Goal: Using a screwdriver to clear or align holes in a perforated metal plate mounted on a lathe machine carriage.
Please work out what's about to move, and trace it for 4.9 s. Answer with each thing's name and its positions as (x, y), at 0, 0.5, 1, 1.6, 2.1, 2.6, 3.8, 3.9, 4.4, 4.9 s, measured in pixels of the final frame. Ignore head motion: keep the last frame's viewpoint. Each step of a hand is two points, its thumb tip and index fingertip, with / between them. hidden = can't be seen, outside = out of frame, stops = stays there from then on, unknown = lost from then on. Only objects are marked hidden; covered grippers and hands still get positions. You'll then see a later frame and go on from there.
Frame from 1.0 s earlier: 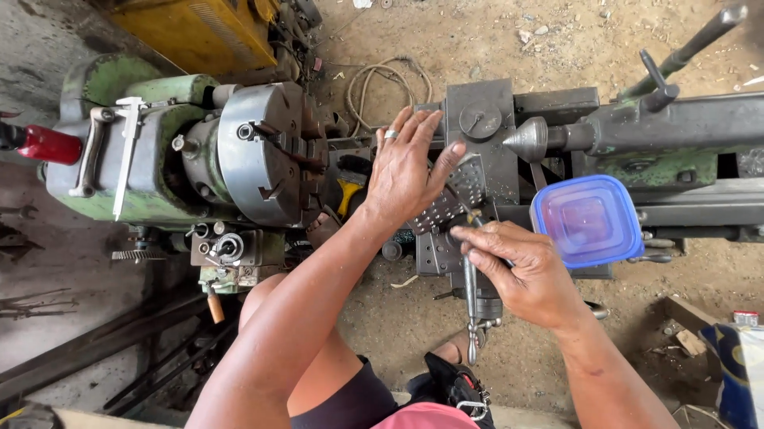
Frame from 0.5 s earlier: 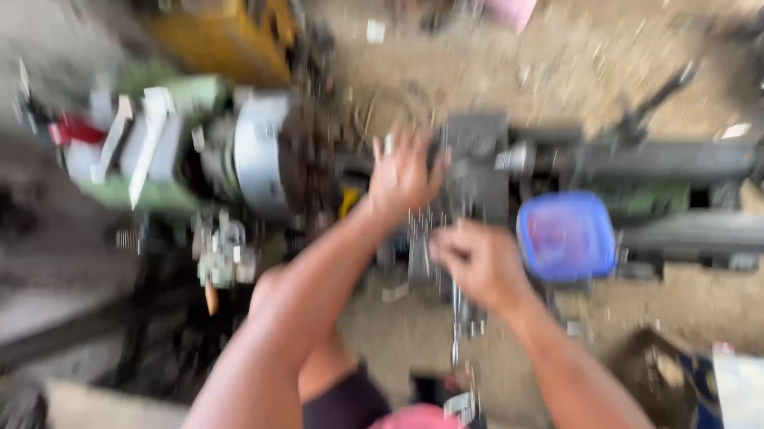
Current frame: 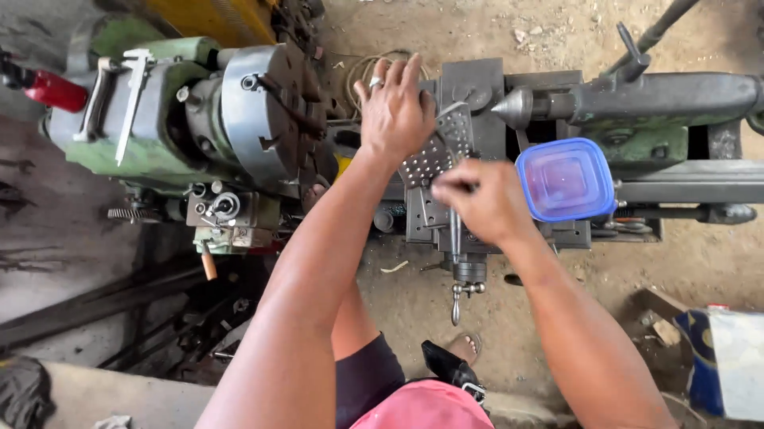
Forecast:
long screwdriver with dark handle: (444, 170) (431, 155) (456, 163) (466, 173) (458, 178) (459, 155) (495, 223) (494, 223) (522, 203) (488, 220)
right hand: (438, 197)/(439, 193) (424, 183)/(426, 179) (445, 208)/(446, 201) (455, 218)/(458, 210) (431, 220)/(438, 224) (441, 198)/(448, 203) (471, 286)/(477, 284) (469, 285)/(474, 283) (492, 257)/(499, 262) (463, 282)/(468, 280)

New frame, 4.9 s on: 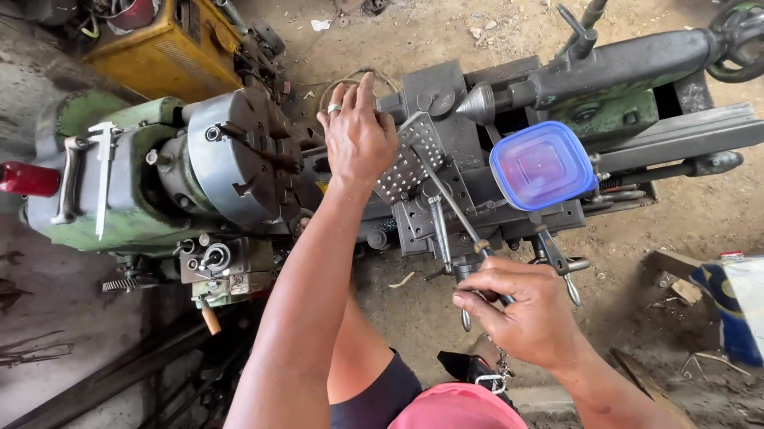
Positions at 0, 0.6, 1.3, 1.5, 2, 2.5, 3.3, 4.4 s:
long screwdriver with dark handle: (467, 225) (490, 204) (447, 233) (447, 236) (473, 213) (457, 180) (448, 185) (446, 188)
right hand: (455, 294)/(460, 292) (464, 282)/(470, 281) (418, 305)/(429, 309) (418, 306)/(429, 311) (450, 272)/(463, 276) (421, 197)/(431, 194) (438, 231)/(441, 228) (437, 251)/(443, 249)

